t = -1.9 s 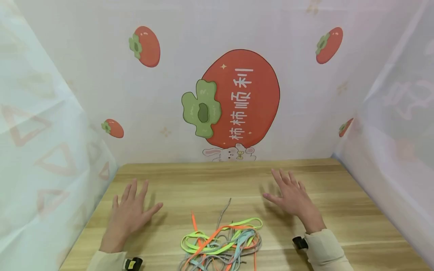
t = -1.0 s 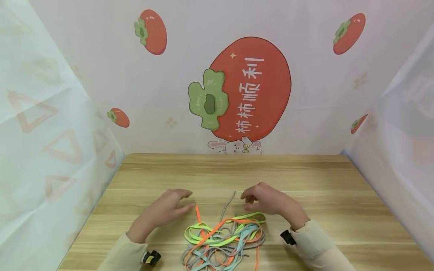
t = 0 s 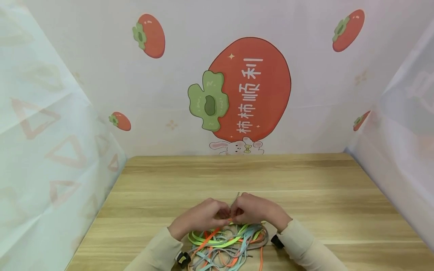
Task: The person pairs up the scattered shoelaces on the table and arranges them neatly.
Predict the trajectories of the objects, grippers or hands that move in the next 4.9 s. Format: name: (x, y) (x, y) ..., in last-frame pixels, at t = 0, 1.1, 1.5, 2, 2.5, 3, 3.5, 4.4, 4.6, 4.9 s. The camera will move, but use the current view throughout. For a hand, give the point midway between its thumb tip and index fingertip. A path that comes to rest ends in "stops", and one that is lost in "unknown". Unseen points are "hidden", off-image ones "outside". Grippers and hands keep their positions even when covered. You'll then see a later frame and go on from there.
orange shoelace: (205, 242) (203, 236) (201, 231) (216, 218) (214, 217) (217, 218) (217, 217) (224, 217) stops
left hand: (229, 223) (224, 225) (218, 226) (209, 226) (202, 226) (196, 227) (192, 227) (186, 228) (182, 228) (175, 229)
right hand: (230, 223) (231, 220) (237, 218) (245, 218) (253, 217) (265, 217) (278, 216) (298, 212) (301, 211) (305, 210)

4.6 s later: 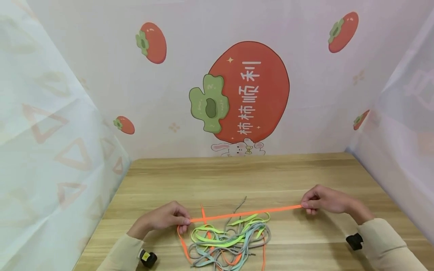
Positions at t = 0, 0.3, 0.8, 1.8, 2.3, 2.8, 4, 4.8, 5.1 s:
orange shoelace: (227, 216) (230, 216) (233, 215) (242, 206) (242, 198) (240, 190) (241, 185) stops
left hand: (185, 227) (178, 229) (170, 227) (154, 217) (147, 209) (150, 199) (159, 192) (156, 192) (153, 191)
right hand: (302, 209) (306, 209) (313, 207) (328, 201) (332, 195) (329, 187) (321, 183) stops

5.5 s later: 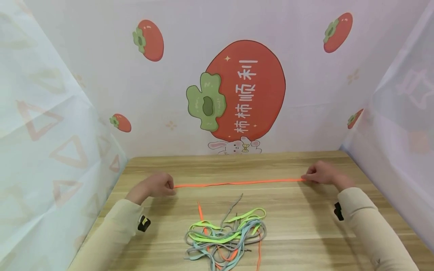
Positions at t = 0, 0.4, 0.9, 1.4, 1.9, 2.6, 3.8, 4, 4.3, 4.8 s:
orange shoelace: (230, 258) (230, 258) (230, 258) (230, 257) (231, 257) (231, 257) (240, 226) (246, 225) (248, 220) (246, 221)
tangle of green and gray shoelaces: (226, 235) (226, 235) (226, 235) (226, 235) (226, 235) (226, 235) (252, 234) (259, 234) (266, 235) (277, 237)
left hand: (169, 194) (190, 199) (196, 207) (198, 213) (205, 209) (212, 205) (194, 209) (190, 210) (183, 211) (166, 213)
right hand: (303, 181) (284, 186) (257, 202) (230, 217) (217, 217) (212, 211) (235, 221) (241, 224) (246, 225) (256, 227)

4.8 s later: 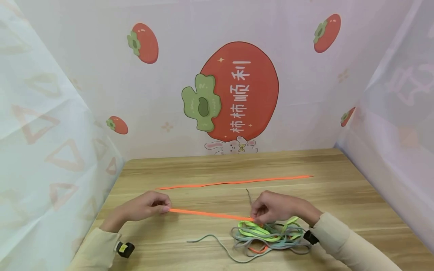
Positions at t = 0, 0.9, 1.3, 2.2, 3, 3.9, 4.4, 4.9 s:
orange shoelace: (243, 218) (227, 213) (220, 209) (218, 202) (224, 193) (231, 189) stops
tangle of green and gray shoelaces: (273, 234) (280, 234) (282, 234) stops
left hand: (163, 212) (138, 210) (128, 208) (122, 205) (135, 198) (146, 197) (149, 197) (150, 197)
right hand: (252, 225) (266, 220) (273, 217) (296, 203) (307, 189) (309, 184) stops

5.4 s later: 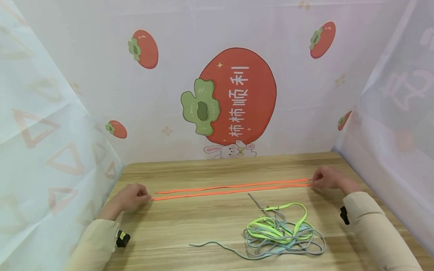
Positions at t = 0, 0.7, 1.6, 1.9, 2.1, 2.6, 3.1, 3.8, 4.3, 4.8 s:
light blue shoelace: (290, 245) (290, 245) (290, 245) (290, 245) (278, 250) (271, 257) (263, 256) (250, 248) (241, 233) (245, 230)
tangle of green and gray shoelaces: (283, 233) (283, 233) (283, 233) (283, 233) (283, 233) (283, 233) (283, 233) (283, 233) (278, 241) (279, 239)
left hand: (145, 200) (166, 202) (201, 233) (205, 239) (209, 243) (213, 247) (217, 246) (205, 239) (197, 235) (191, 233)
right hand: (311, 186) (285, 189) (252, 219) (243, 232) (239, 238) (228, 249) (221, 252) (228, 247) (246, 239) (262, 235)

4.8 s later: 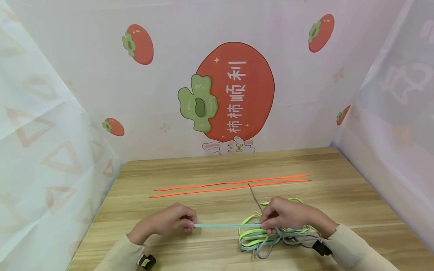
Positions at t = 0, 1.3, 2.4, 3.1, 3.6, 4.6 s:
light blue shoelace: (244, 226) (238, 217) (233, 212) (234, 208) (233, 204) (228, 182)
left hand: (190, 230) (166, 223) (150, 219) (150, 216) (145, 212) (148, 192)
right hand: (261, 231) (295, 220) (308, 211) (314, 204) (315, 199) (301, 177)

